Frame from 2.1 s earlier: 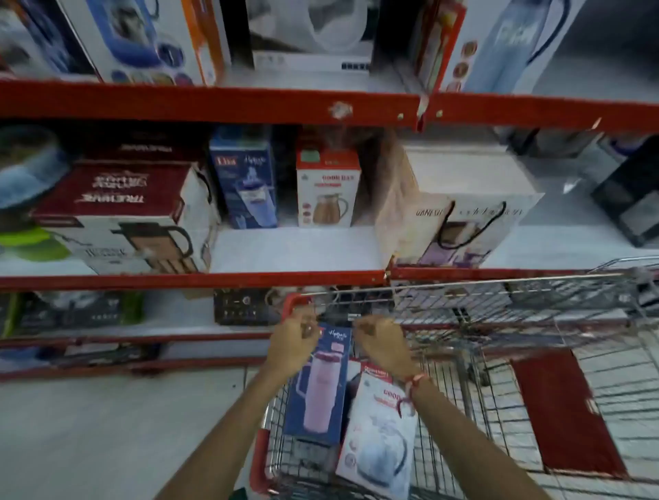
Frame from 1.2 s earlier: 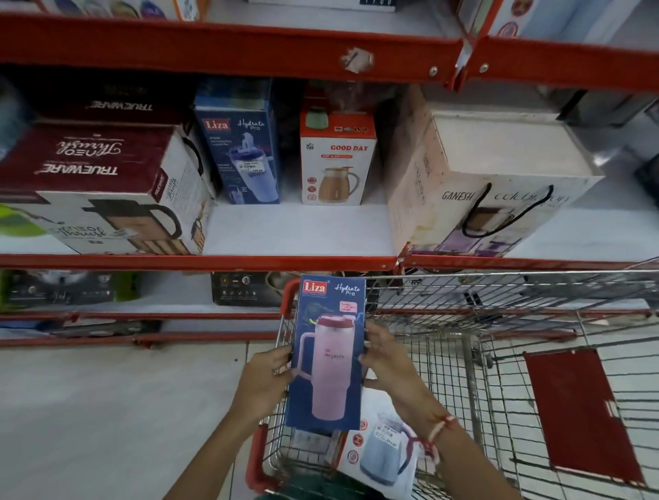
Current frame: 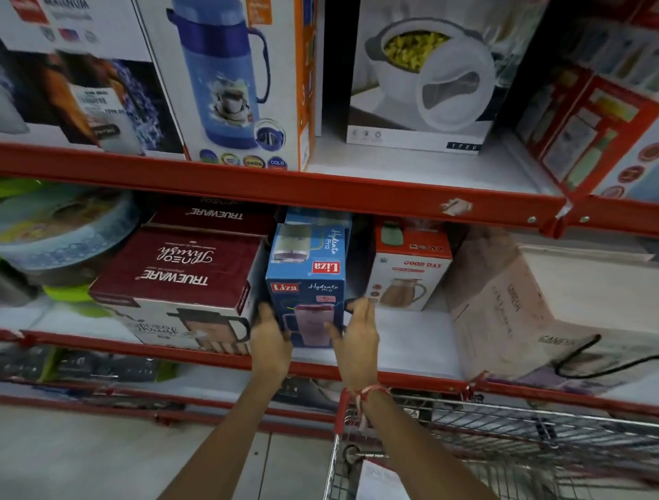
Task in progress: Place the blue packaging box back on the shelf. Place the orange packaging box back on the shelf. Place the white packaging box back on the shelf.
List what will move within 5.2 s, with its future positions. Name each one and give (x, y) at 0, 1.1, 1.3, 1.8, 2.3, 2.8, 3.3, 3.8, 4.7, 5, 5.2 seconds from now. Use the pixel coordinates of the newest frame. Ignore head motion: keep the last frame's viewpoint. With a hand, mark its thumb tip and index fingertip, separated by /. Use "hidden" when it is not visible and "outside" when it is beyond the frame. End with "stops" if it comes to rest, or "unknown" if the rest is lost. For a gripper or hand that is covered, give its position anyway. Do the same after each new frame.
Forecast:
orange and white Good Day jug box: hidden outside outside outside (461, 339) (442, 320) (441, 325) stops
white Rishabh casserole box: (379, 482) (379, 482) (379, 482) (379, 482) (379, 482) (379, 482) (379, 482) outside outside (471, 476) (506, 383)
left hand: (282, 334)/(271, 311) outside outside outside/(371, 464) (386, 352)/(376, 328) (375, 340)/(365, 320) (377, 455)/(381, 440) outside outside outside/(369, 469) (382, 423)/(374, 382)
right hand: (327, 322)/(345, 306) outside outside (451, 486)/(465, 454) (449, 354)/(470, 336) (438, 346)/(456, 327) (448, 479)/(450, 457) outside outside outside/(576, 468) (603, 431)/(639, 388)

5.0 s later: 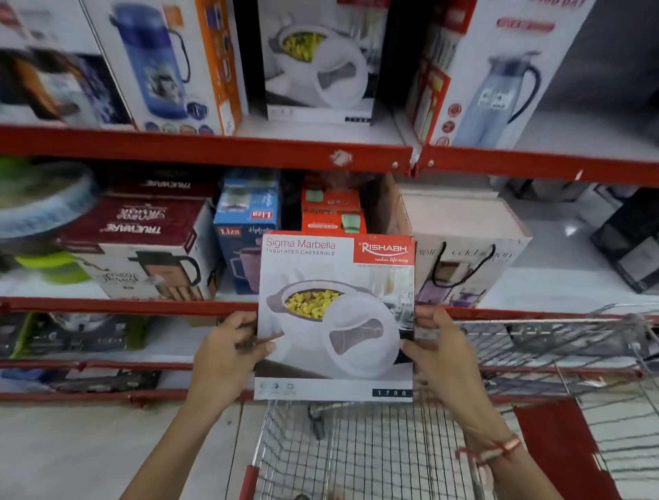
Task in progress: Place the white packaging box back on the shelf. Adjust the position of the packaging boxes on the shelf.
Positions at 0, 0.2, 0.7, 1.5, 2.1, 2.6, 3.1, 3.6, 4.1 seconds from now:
blue Liza tumbler box: (243, 237) (243, 237) (243, 237) (243, 237) (243, 237) (250, 249) (240, 243) (238, 238) (238, 238)
orange and white Good Day jug box: (334, 224) (334, 224) (334, 224) (334, 224) (334, 224) (334, 224) (334, 224) (334, 224) (328, 252)
white Rishabh casserole box: (336, 316) (340, 239) (334, 27) (318, 58) stops
left hand: (275, 347)/(270, 320) (272, 282)/(261, 251) (259, 82)/(248, 55) (258, 96)/(248, 70) (216, 173)/(215, 162) (203, 214)/(230, 231) (199, 218)/(220, 240) (268, 215)/(276, 212) (307, 231)/(315, 253)
right hand: (398, 340)/(408, 312) (406, 273)/(422, 244) (402, 87)/(406, 62) (363, 110)/(385, 69) (280, 179)/(282, 160) (247, 255)/(269, 209) (244, 260)/(269, 210) (331, 230)/(339, 212) (345, 250)/(356, 236)

